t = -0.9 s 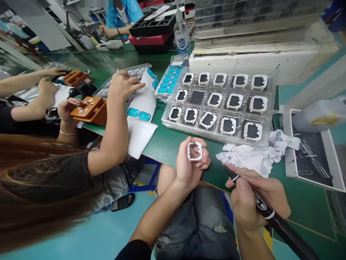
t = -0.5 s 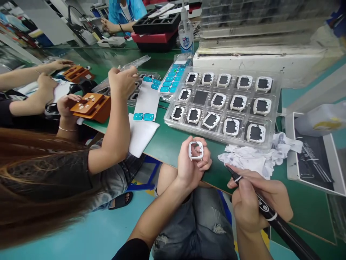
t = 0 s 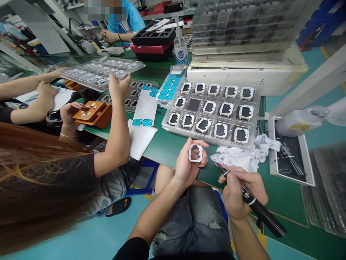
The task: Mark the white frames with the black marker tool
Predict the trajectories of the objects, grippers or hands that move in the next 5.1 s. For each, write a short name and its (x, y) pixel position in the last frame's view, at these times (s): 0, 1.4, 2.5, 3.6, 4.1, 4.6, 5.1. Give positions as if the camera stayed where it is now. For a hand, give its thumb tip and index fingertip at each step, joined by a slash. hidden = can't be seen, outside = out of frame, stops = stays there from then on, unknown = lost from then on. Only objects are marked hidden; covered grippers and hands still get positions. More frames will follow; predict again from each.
black marker pen: (251, 200) (295, 215) (281, 208) outside (337, 131) (336, 130) (331, 131)
white square frame: (196, 153) (193, 106) stops
left hand: (193, 135)/(206, 147) (194, 92)/(188, 97) (218, 152)/(207, 161) (218, 161)/(210, 169) stops
right hand: (229, 172)/(231, 174) (271, 183)/(268, 188) (269, 183)/(268, 168) (322, 116)/outside (313, 121)/(338, 117) (313, 121)/(338, 117) (313, 121)/(335, 118)

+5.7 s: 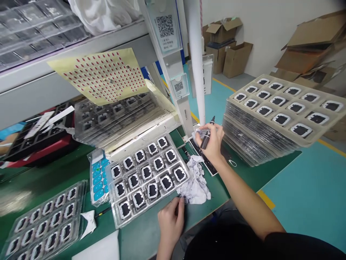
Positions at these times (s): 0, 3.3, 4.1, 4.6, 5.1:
black marker pen: (207, 134) (221, 188) hidden hidden (218, 116)
right hand: (198, 133)/(202, 129) (216, 178)/(215, 171) unknown

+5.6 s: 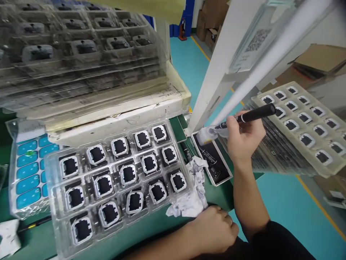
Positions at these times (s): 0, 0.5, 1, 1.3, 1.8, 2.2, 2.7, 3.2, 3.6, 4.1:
black marker pen: (244, 118) (238, 117) (242, 119) (253, 125) (250, 131) (241, 134) (239, 136) (262, 158) (242, 188) (228, 203)
left hand: (233, 234)/(228, 231) (235, 233)/(228, 229) (234, 232)/(228, 229) (234, 232)/(227, 229) (234, 232)/(227, 229) (236, 232)/(228, 229) (235, 232)/(228, 229) (233, 230)/(227, 228) (228, 233)/(226, 233) (216, 235)/(215, 237)
right hand: (229, 117)/(233, 120) (223, 119)/(228, 123) (226, 119)/(231, 123) (238, 121)/(241, 122) (240, 132)/(243, 127) (230, 136)/(234, 129) (228, 137)/(230, 131) (254, 153)/(257, 150) (231, 184)/(234, 181) (211, 202)/(215, 199)

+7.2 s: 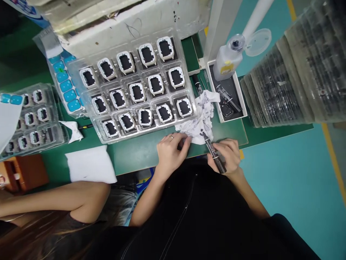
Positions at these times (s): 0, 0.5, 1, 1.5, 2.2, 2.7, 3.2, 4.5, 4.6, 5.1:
black marker pen: (213, 152) (212, 152) (218, 155) (232, 145) (230, 149) (229, 154) hidden (190, 151) (191, 151) (188, 152)
white square frame: (137, 92) (137, 92) (137, 92) (137, 92) (137, 92) (137, 87) (157, 147) (164, 138) (163, 136) (168, 139)
left hand: (190, 138)/(187, 140) (189, 137)/(187, 140) (189, 137)/(187, 141) (182, 140)/(184, 139) (140, 88)/(119, 81) (139, 92)/(137, 90) (158, 140)/(161, 146) (154, 133)/(176, 133) (163, 135)/(177, 132) (171, 134)/(181, 138)
right hand: (209, 153)/(211, 146) (211, 153)/(206, 149) (210, 150)/(215, 149) (219, 141)/(227, 134) (220, 142)/(224, 144) (219, 145)/(222, 147) unknown

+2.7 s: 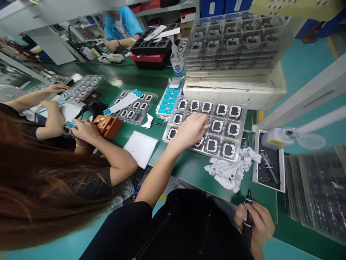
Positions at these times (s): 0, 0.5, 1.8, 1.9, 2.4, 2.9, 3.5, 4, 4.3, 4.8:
black marker pen: (248, 219) hidden (222, 185) (223, 185) (220, 185) (222, 184) (228, 183) (223, 192) (212, 184) (200, 171)
white square frame: (204, 123) (196, 165) (201, 162) (201, 161) (202, 165) (203, 166) (204, 166) (196, 168) stops
left hand: (203, 126)/(204, 125) (202, 161)/(196, 167) (198, 155)/(210, 165) (203, 160)/(211, 165) (209, 163)/(211, 171) (208, 163)/(212, 170) (209, 166)/(212, 172) (196, 168)/(190, 163) (206, 188)/(206, 180) (199, 172)/(204, 173)

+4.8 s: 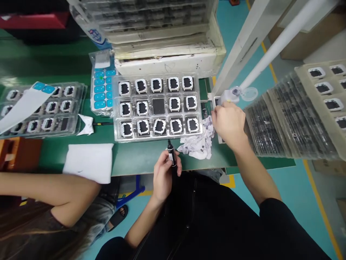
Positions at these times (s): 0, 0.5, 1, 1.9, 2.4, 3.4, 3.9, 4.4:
black marker pen: (172, 155) (167, 162) (165, 165) (158, 174) (157, 177) (159, 177) (161, 177) (162, 176)
metal tweezers: hidden (210, 112) (202, 138) (184, 169) (183, 170) (185, 170) stops
left hand: (171, 157)/(177, 156) (167, 163)/(175, 159) (167, 166)/(174, 159) (165, 177)/(168, 165) (166, 180)/(169, 168) (163, 179)/(175, 169) (164, 179)/(176, 171) (166, 179)/(177, 170)
right hand: (214, 113)/(215, 114) (211, 116)/(213, 118) (202, 141)/(203, 128) (190, 170)/(183, 166) (189, 173)/(183, 169) (190, 171)/(185, 168) (189, 172)/(186, 170) (190, 169)/(191, 173)

